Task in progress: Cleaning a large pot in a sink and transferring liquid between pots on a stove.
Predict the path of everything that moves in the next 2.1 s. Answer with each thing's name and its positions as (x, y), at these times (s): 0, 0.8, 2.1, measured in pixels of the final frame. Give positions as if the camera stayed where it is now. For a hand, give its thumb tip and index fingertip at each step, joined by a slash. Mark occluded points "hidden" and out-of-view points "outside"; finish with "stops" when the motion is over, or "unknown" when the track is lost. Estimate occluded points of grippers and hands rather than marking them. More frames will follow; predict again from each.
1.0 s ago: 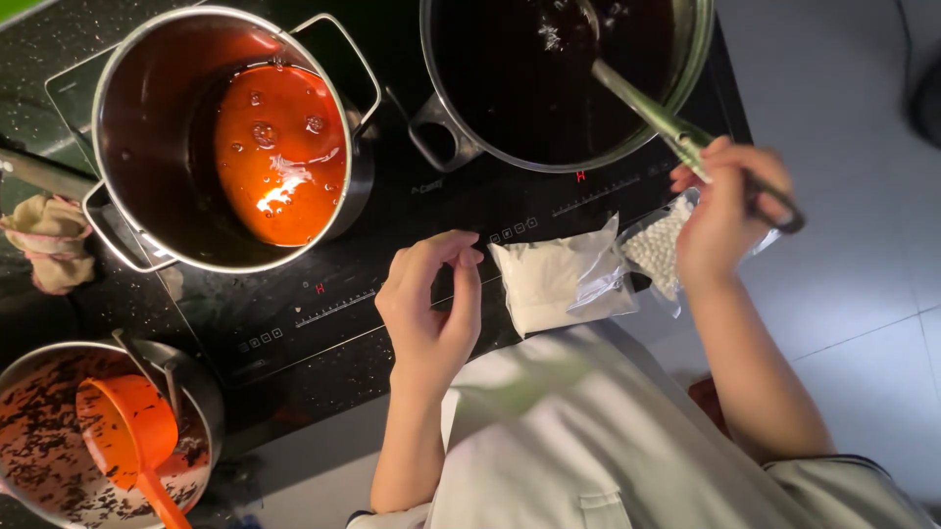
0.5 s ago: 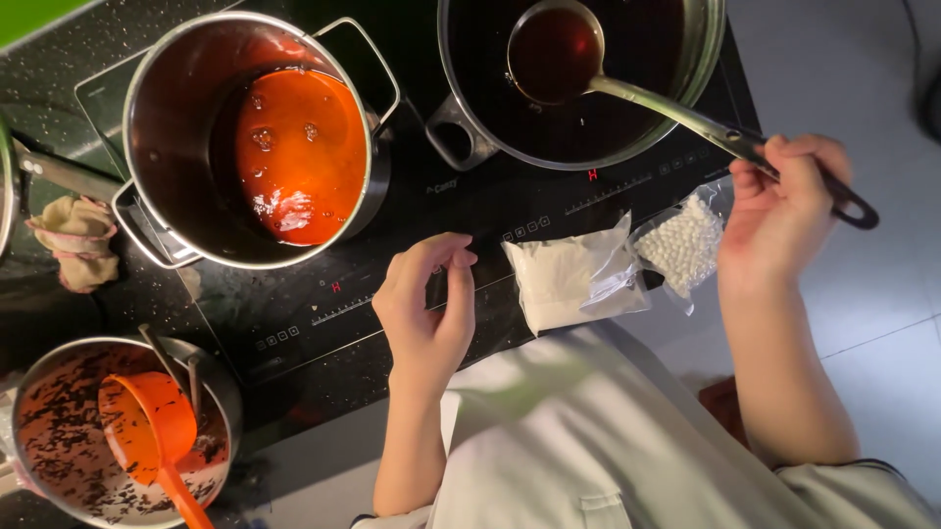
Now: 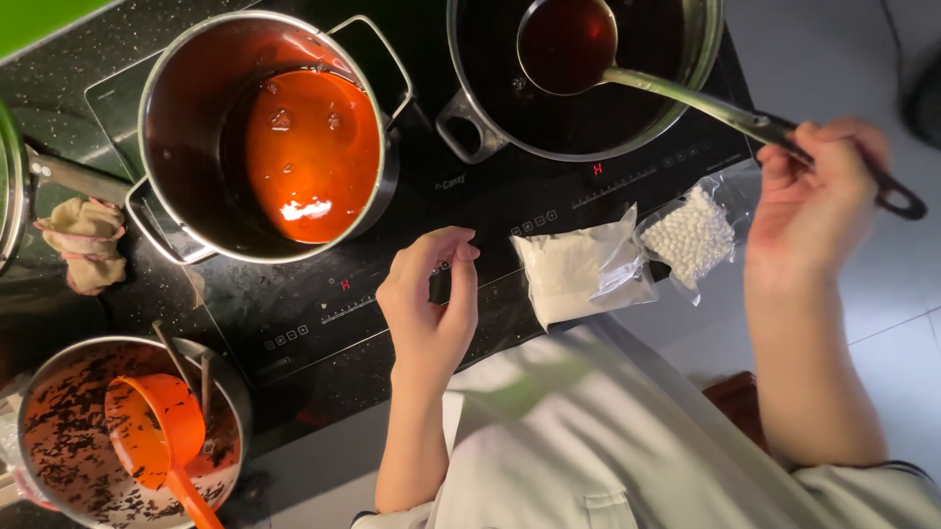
long-handled metal ladle: (679, 93) (507, 83) (672, 111)
left hand: (462, 247)/(464, 232) (369, 278)/(365, 265) (476, 267)/(479, 256)
right hand: (808, 140)/(827, 144) (654, 102)/(672, 108) (741, 189)/(731, 208)

